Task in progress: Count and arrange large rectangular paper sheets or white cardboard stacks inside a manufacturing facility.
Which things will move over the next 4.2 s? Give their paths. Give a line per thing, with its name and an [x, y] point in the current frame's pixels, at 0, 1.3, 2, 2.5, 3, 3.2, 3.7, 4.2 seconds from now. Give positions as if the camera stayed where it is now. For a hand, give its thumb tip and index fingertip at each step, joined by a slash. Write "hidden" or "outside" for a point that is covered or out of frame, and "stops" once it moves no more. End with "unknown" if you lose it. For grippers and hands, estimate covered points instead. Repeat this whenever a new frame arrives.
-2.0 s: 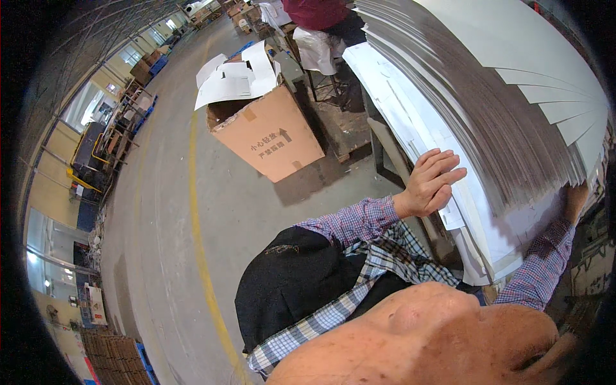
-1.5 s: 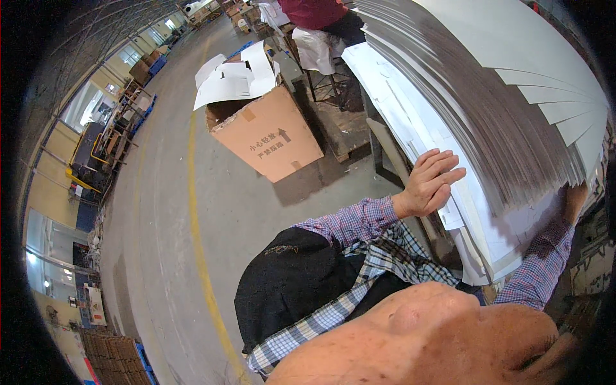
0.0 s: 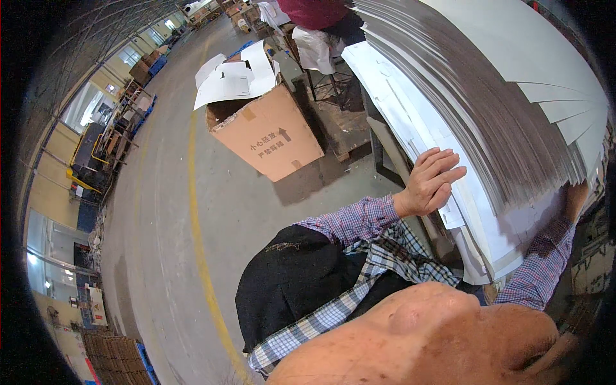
right hand: [572, 181]/[581, 175] [572, 178]/[576, 176] [575, 179]/[576, 172] [576, 178]/[576, 173] [575, 180]/[576, 174] [570, 175]/[571, 169] [574, 174]/[574, 174] [569, 166]/[568, 171]

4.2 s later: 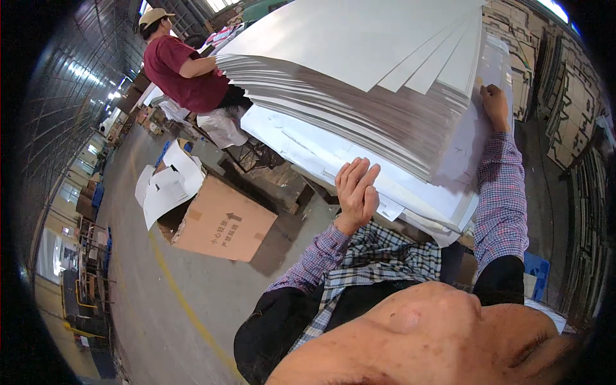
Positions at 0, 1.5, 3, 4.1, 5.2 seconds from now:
stack of large white cardboard sheets: [371, 58] [370, 44] [363, 50] [362, 41] [367, 45]
left hand: [369, 185]/[376, 166] [380, 92]/[386, 68] [444, 113]/[432, 90] [409, 87]/[422, 55] [391, 77]/[398, 51]

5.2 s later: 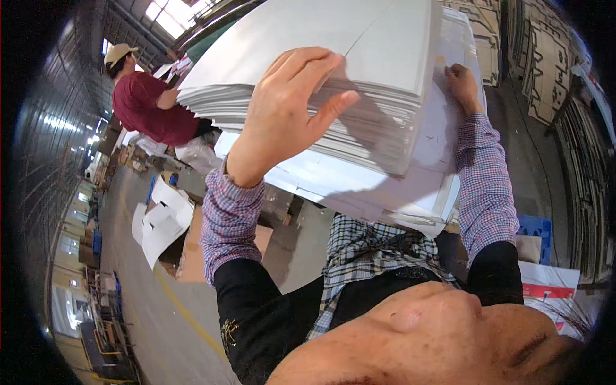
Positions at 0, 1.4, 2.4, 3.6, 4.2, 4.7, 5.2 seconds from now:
stack of large white cardboard sheets: [322, 48] [315, 41] [303, 52] stops
left hand: [342, 87]/[344, 58] [394, 101]/[391, 84] [371, 89]/[383, 68] [375, 97]/[384, 74] [386, 78]/[391, 67] [350, 92]/[349, 79] [366, 76]/[370, 64]
right hand: [446, 67]/[450, 72] [464, 34]/[458, 36] [400, 103]/[404, 63] [395, 104]/[398, 69] [385, 105]/[388, 78] [400, 104]/[394, 80] [399, 100]/[402, 69]

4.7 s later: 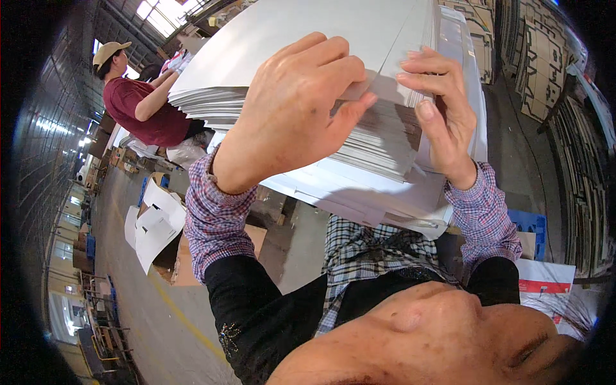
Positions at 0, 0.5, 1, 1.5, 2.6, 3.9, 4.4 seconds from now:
left hand: [357, 94]/[356, 80] [374, 77]/[379, 66] [361, 73]/[363, 72] [377, 103]/[388, 82] [363, 85]/[373, 75] [362, 86]/[363, 79] [379, 97]/[385, 82]
right hand: [406, 106]/[401, 81] [406, 102]/[409, 70] [392, 104]/[394, 80] [404, 104]/[402, 77] [392, 106]/[394, 80] [404, 107]/[402, 80] [406, 103]/[409, 70]

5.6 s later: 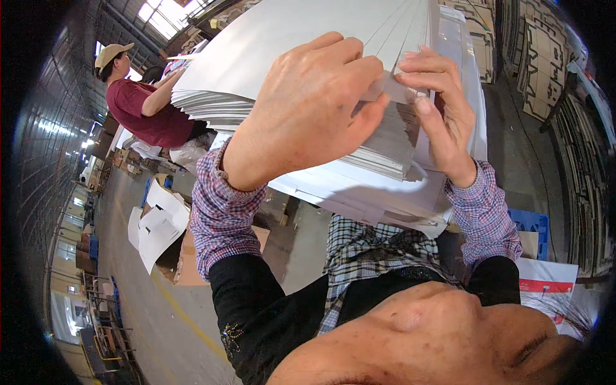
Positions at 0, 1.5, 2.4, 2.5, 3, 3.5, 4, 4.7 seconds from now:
left hand: [370, 93]/[374, 77] [371, 99]/[375, 86] [376, 84]/[393, 70] [373, 85]/[390, 72] [375, 102]/[374, 87] [389, 73]/[397, 66] [373, 95]/[364, 85] [381, 88]/[377, 77]
right hand: [406, 103]/[401, 81] [402, 103]/[403, 76] [388, 105]/[394, 84] [388, 105]/[394, 84] [407, 98]/[401, 75] [390, 108]/[393, 83] [409, 101]/[401, 79] [404, 99]/[415, 63]

